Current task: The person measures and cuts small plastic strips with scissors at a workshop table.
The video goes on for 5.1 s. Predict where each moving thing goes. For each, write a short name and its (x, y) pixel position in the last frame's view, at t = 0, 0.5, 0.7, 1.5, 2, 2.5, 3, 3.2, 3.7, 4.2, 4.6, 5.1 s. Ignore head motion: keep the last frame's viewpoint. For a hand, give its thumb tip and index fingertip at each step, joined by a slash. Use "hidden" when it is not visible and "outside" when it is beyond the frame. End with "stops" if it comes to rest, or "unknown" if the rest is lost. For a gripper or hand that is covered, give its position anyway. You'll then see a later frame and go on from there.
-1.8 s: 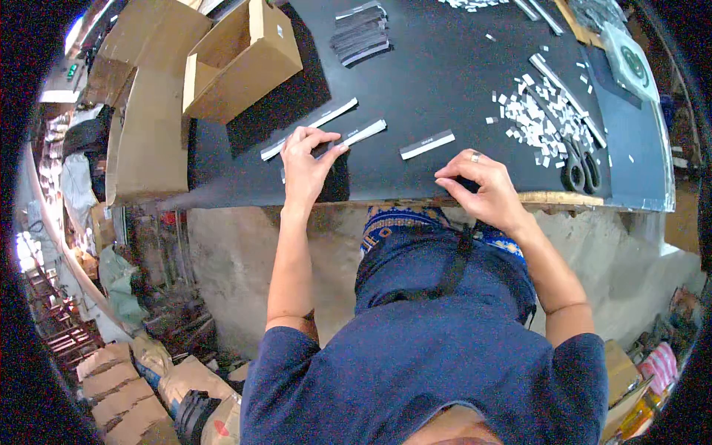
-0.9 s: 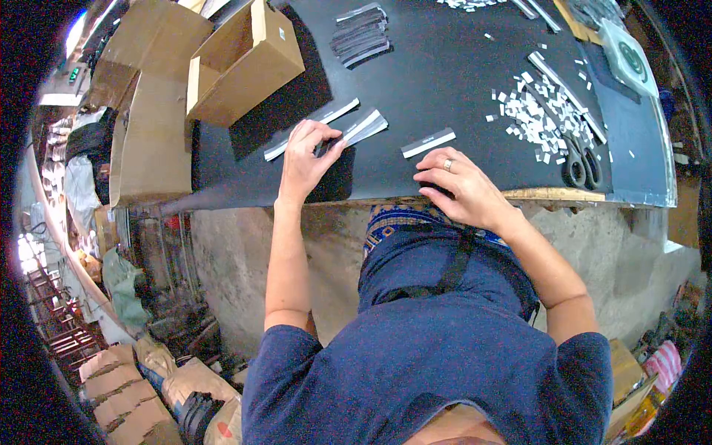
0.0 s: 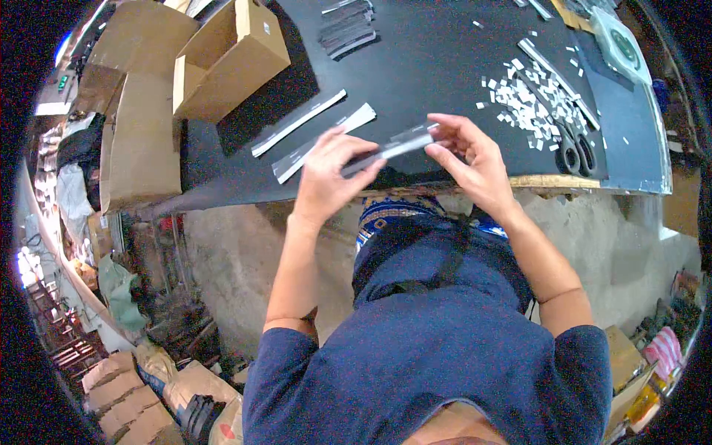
long grey and white plastic strip: (384, 151) (412, 155) (415, 154) (424, 149) (398, 158) (396, 158) (396, 157) (397, 157) (399, 160) (417, 153) stops
long grey and white plastic strip: hidden hidden hidden hidden (339, 127) (331, 128) (330, 126) (327, 123) (360, 123) (421, 153) hidden hidden
left hand: (378, 163)/(371, 150) (410, 163)/(410, 151) (412, 163)/(411, 151) (426, 152)/(428, 140) (352, 125)/(344, 108) (342, 128)/(334, 116) (341, 126)/(332, 120) (336, 125)/(329, 121) (372, 124)/(368, 119) (437, 154)/(436, 141) stops
right hand: (431, 150)/(430, 125) (461, 157)/(465, 110) (453, 165)/(467, 109) (480, 160)/(493, 103) (465, 147)/(459, 141) (463, 147)/(458, 141) unknown

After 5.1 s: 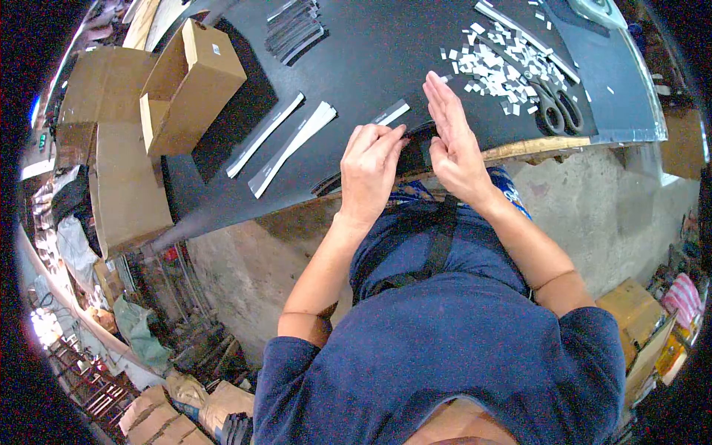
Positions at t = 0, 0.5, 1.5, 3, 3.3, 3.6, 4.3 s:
long grey and white plastic strip: (384, 142) (382, 142) (379, 149) (396, 138) (399, 139) (394, 140) (390, 141)
left hand: (400, 142)/(402, 127) (400, 142)/(402, 128) (358, 162)/(363, 144) (398, 145)/(403, 129) (394, 147)/(401, 131) stops
right hand: (442, 146)/(436, 75) (433, 135)/(428, 85) (435, 128)/(425, 124) (445, 121)/(436, 117) (448, 121)/(437, 116) (443, 107)/(430, 93) (407, 103)/(404, 93)

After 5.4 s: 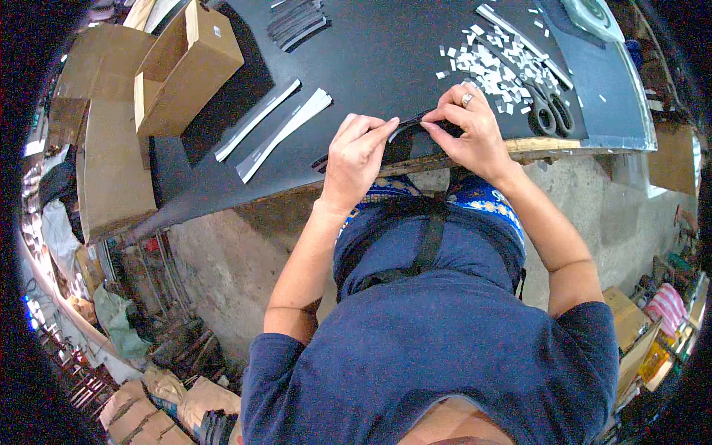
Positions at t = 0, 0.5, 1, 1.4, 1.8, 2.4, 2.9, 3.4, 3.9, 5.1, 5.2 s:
long grey and white plastic strip: (387, 130) (385, 130) (385, 130) (385, 130) (384, 130) (383, 130) (384, 131) (385, 130) (405, 118) (407, 106) (403, 102)
left hand: (385, 137)/(396, 121) (386, 134)/(397, 121) (385, 135)/(396, 120) (385, 135)/(396, 121) (384, 134)/(397, 121) (386, 138)/(399, 122) (392, 138)/(396, 124) (387, 136)/(394, 123) (405, 121)/(406, 111) (425, 87)/(427, 94) (421, 83)/(424, 91)
right hand: (430, 126)/(435, 122) (428, 128)/(431, 123) (426, 131)/(431, 126) (428, 128)/(432, 123) (427, 124)/(432, 121) (426, 125)/(431, 121) (427, 125)/(430, 119) (420, 121)/(406, 99) (433, 107)/(425, 77) (513, 90)/(515, 63) (544, 98)/(549, 75)

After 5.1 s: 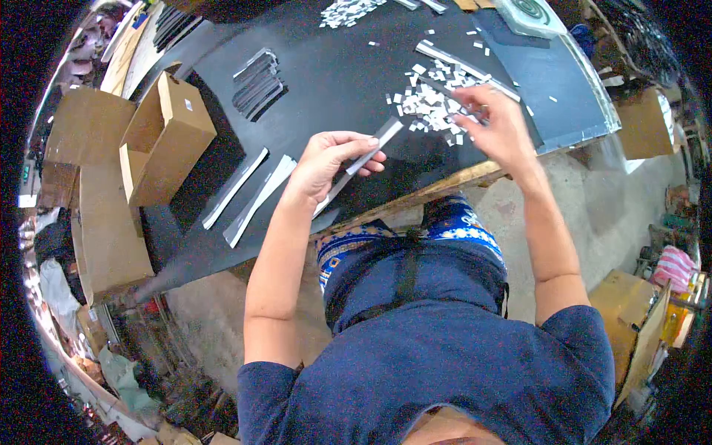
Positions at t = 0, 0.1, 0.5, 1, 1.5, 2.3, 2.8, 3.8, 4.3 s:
black scissors: (485, 124) (485, 124) (485, 113) (469, 150) (437, 159) (439, 157) (439, 157) (399, 90) (366, 89)
long grey and white plastic strip: (360, 161) (357, 159) (366, 151) (366, 148) (367, 152) (369, 152) (368, 152) (358, 165) (341, 171)
left hand: (373, 141)/(377, 146) (369, 138)/(374, 144) (375, 131)/(381, 139) (379, 125)/(385, 132) (384, 127)/(390, 135) (385, 127)/(392, 135) (387, 128)/(392, 135) (383, 135)/(386, 130) (345, 162)/(348, 153)
right hand: (456, 123)/(454, 96) (488, 121)/(490, 97) (503, 129)/(493, 102) (473, 169)/(464, 152) (435, 183)/(437, 159) (435, 180)/(437, 156) (437, 180)/(436, 154) (393, 119)/(400, 91) (368, 114)/(366, 88)

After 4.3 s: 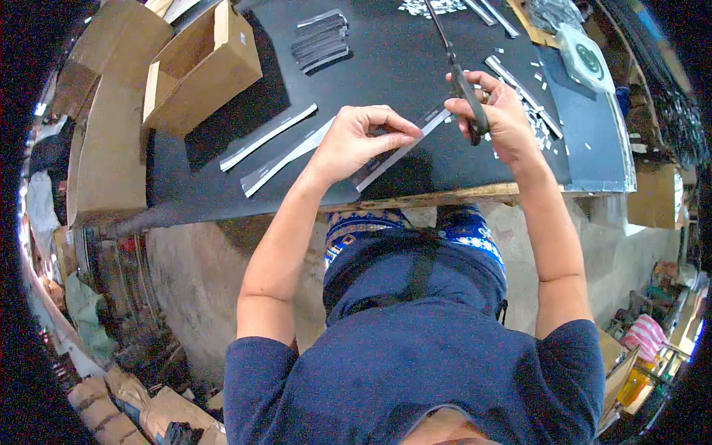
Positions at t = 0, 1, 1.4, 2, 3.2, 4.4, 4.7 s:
black scissors: (459, 80) (445, 205) (419, 198) (418, 196) (422, 173) (412, 160) (414, 160)
long grey and white plastic strip: (403, 148) (375, 150) (382, 156) (382, 157) (382, 143) (378, 137) (355, 158)
left hand: (410, 140)/(414, 133) (375, 156)/(385, 133) (383, 161)/(395, 140) (382, 161)/(395, 138) (382, 137)/(384, 144) (379, 129)/(385, 136) (377, 132)/(382, 140)
right hand: (448, 103)/(448, 79) (472, 242)/(469, 212) (454, 230)/(453, 206) (453, 230)/(451, 204) (437, 197)/(437, 191) (419, 183)/(429, 178) (423, 187)/(431, 179)

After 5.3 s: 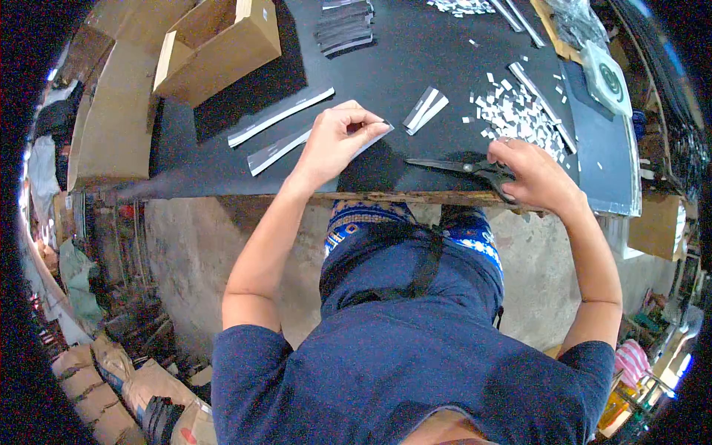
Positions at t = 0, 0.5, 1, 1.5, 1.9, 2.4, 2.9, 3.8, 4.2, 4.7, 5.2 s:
long grey and white plastic strip: (369, 140) (368, 132) (365, 127) (374, 131) (392, 143) (397, 144) (396, 144) (388, 143) stops
short grey and white strip piece: (419, 107) (421, 106) (388, 112) (385, 128) (397, 142) hidden hidden hidden hidden hidden hidden
short grey and white strip piece: (426, 110) (426, 110) (426, 110) (426, 110) (426, 110) (426, 110) (416, 108) (384, 152) stops
left hand: (382, 131)/(377, 131) (383, 131)/(379, 128) (381, 124)/(378, 100) (371, 139)/(373, 122) (373, 152)/(376, 139) stops
right hand: (504, 184)/(500, 159) (434, 95)/(432, 80) (389, 117)/(386, 106) (407, 124)/(398, 114) (430, 135)/(423, 130) (432, 104)/(420, 90) (429, 104)/(426, 93) (406, 148)/(409, 143) stops

